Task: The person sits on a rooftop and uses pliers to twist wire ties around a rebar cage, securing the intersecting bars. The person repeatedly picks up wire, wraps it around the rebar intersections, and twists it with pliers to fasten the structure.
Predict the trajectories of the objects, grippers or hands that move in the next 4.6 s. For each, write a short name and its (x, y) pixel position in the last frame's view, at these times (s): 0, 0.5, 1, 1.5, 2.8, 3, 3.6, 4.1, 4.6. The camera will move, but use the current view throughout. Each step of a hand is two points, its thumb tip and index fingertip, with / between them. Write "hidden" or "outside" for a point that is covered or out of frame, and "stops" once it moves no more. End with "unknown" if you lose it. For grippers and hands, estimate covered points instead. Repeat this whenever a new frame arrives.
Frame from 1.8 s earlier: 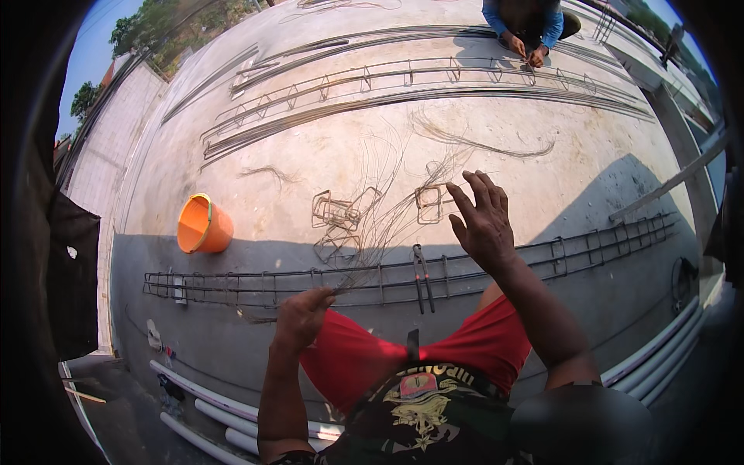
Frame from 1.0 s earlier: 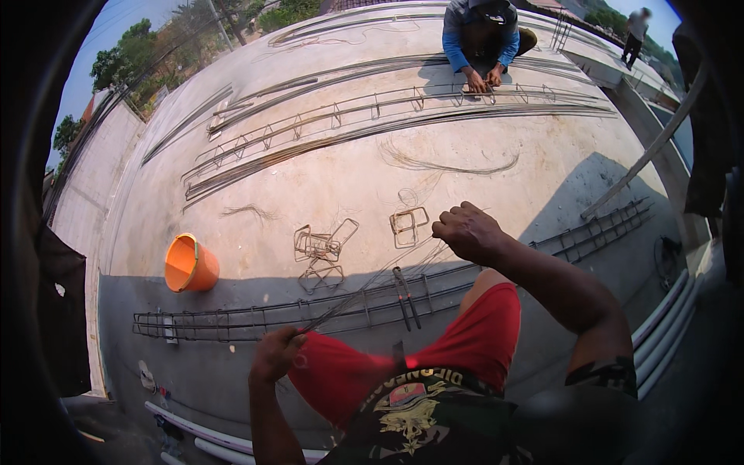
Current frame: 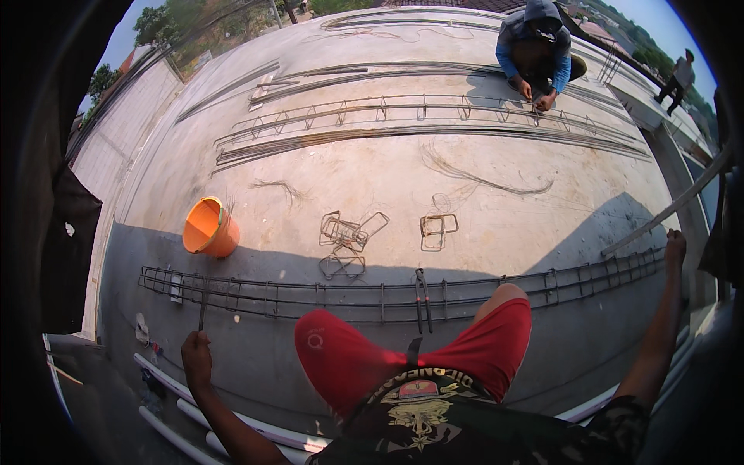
bundle of thin tie wires: (202, 312) (173, 333) hidden hidden hidden hidden hidden hidden hidden
single strand of tie wire: (502, 232) (476, 236) (441, 242) hidden (393, 255) (399, 254) (424, 286) (419, 287) (423, 300)
left hand: (203, 333)/(208, 345) (174, 359)/(182, 369) (248, 390)/(253, 393) (200, 281)/(210, 278) (393, 281)/(396, 267) (404, 281)/(406, 265) (419, 294)/(423, 294) (415, 288)/(421, 289) (414, 302)/(417, 298)
right hand: (672, 227)/(670, 233) (604, 241)/(599, 240) (478, 279)/(472, 277) (416, 342)/(414, 341) (393, 254)/(386, 231) (404, 259)/(398, 245) (426, 285)/(428, 284) (424, 292)/(422, 291) (428, 303)/(430, 302)

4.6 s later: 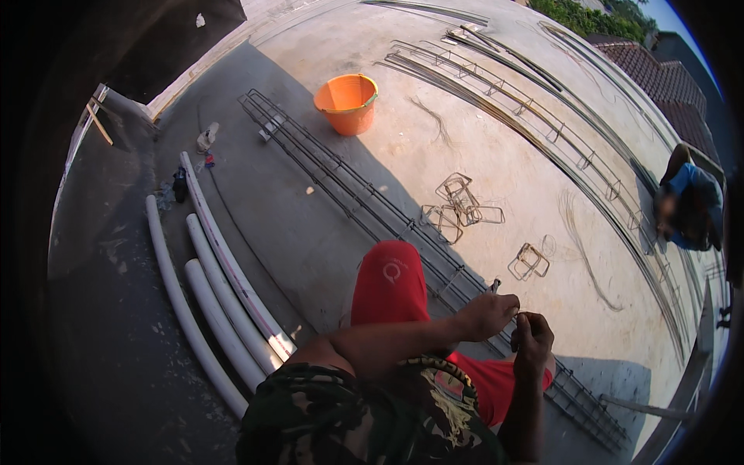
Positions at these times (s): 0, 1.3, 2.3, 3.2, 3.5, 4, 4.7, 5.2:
single strand of tie wire: (517, 314) (514, 346) (520, 325) (554, 296) (558, 309) (542, 304) (562, 278) (553, 296)
left hand: (512, 310)/(514, 309) (510, 343)/(507, 344) (504, 321)/(500, 318) (516, 294)/(521, 290) (521, 297)/(525, 294) (499, 264)/(497, 263) (475, 248)/(475, 245) (503, 272)/(503, 270)
right hand: (519, 320)/(519, 320) (517, 353)/(518, 354) (535, 334)/(534, 334) (575, 336)/(574, 335) (576, 336)/(576, 339) (573, 369)/(573, 370) (621, 351)/(625, 344) (583, 342)/(584, 331)

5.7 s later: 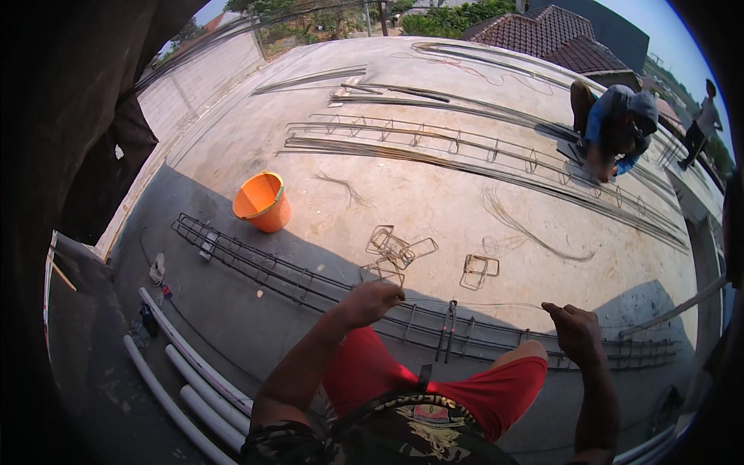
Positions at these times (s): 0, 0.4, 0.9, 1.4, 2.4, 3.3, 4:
single strand of tie wire: (477, 303) (482, 299) (481, 303) (439, 302) (437, 297) (438, 289) (487, 275)
left hand: (401, 304)/(401, 300) (398, 300)/(399, 292) (390, 280)/(393, 284) (354, 244)/(350, 241) (341, 231)/(329, 232) (347, 223)/(339, 228) (352, 247)/(345, 253)
right hand: (558, 326)/(545, 309) (563, 315)/(554, 303) (555, 317)/(549, 309) (538, 352)/(539, 353) (554, 360)/(556, 360) (563, 377)/(562, 381) (591, 306)/(586, 314)

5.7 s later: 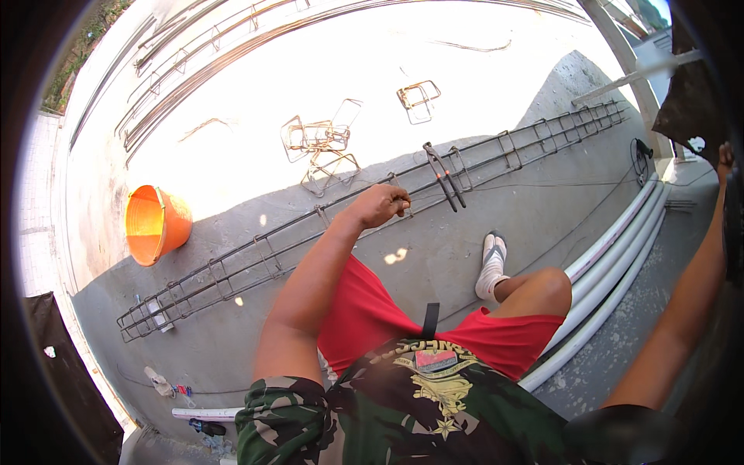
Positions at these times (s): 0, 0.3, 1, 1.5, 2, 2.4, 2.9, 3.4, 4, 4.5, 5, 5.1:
single strand of tie wire: (558, 185) (564, 239) (416, 206) (414, 204) (404, 201) (406, 203) (405, 206) (403, 203) (403, 202) (405, 202) (408, 201) (411, 204)
left hand: (408, 207)/(407, 203) (404, 196)/(404, 183) (392, 187)/(392, 184) (407, 187)/(406, 190) (394, 191)/(391, 191) (399, 197)/(398, 200) (398, 215)/(399, 211) (397, 203)/(393, 202) (401, 199)/(402, 203) (394, 207)/(400, 200) (401, 204)/(406, 197) (401, 205)/(405, 198)

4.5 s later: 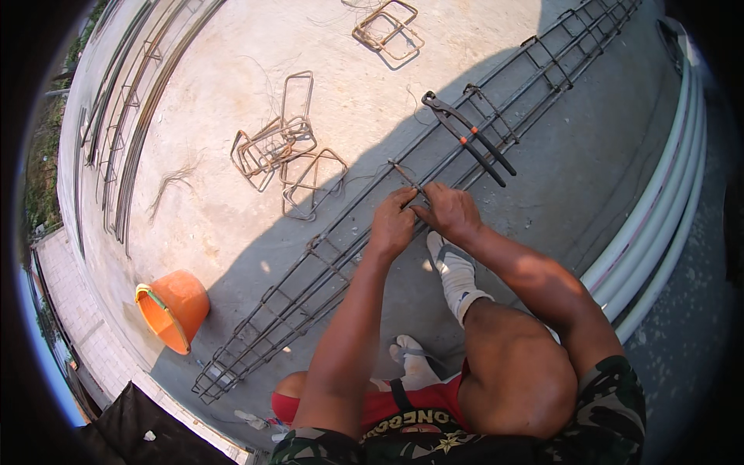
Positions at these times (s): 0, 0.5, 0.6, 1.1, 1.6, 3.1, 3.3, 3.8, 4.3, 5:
black pliers with orange bands: (468, 136) (468, 136) (468, 136) (468, 136) (468, 136) (464, 171) (463, 172) (481, 192) (477, 177) (476, 174)
left hand: (406, 208)/(410, 190) (414, 199)/(417, 185) (415, 199)/(417, 187) (423, 191)/(418, 186) (421, 190)/(417, 186) (437, 222)/(414, 191) (440, 218)/(414, 188) (481, 197)/(453, 167) (491, 197)/(461, 164) (480, 183)/(480, 162)
right hand: (419, 202)/(430, 195) (430, 190)/(433, 189) (439, 196)/(442, 196) (435, 175)/(437, 173) (441, 197)/(444, 198) (496, 162)/(486, 152) (496, 165)/(495, 160) (498, 205)/(513, 197) (498, 191)/(510, 180) (501, 183)/(505, 172)

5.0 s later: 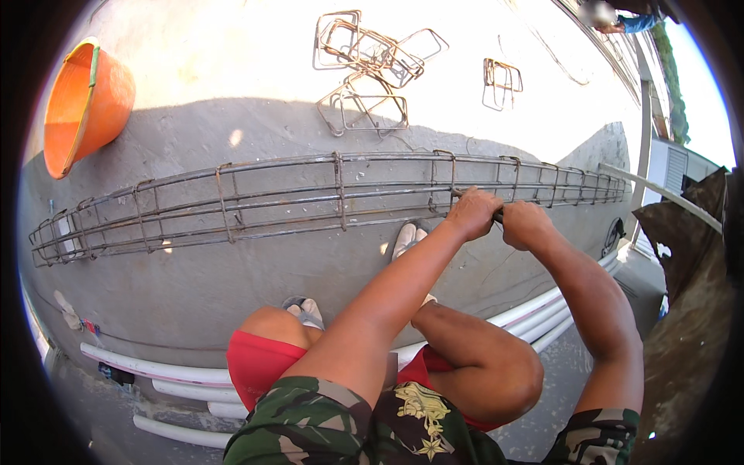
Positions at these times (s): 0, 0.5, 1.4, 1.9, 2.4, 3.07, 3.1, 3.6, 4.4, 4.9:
black pliers with orange bands: (495, 212) (498, 214) (502, 223) (498, 235) (467, 168) (430, 172) (431, 169) (418, 214) (75, 323) (94, 327)
single strand of tie wire: hidden hidden (469, 277) (475, 270) (483, 259) (485, 218) (486, 221) (548, 231) (332, 234) (322, 225)
left hand: (489, 218)/(499, 207) (490, 214)/(498, 204) (498, 221)/(506, 204) (492, 224)/(501, 217) (470, 166)/(469, 160) (409, 194)/(421, 162) (411, 193)/(422, 159) (386, 229)/(403, 188) (66, 312)/(55, 288) (91, 317)/(87, 312)
right hand: (509, 228)/(512, 224) (512, 227)/(520, 219) (510, 240)/(517, 247) (518, 244)/(522, 246) (513, 219)/(484, 213) (510, 179)/(489, 158) (515, 190)/(492, 166) (551, 240)/(547, 236) (347, 240)/(351, 231) (333, 227)/(340, 217)

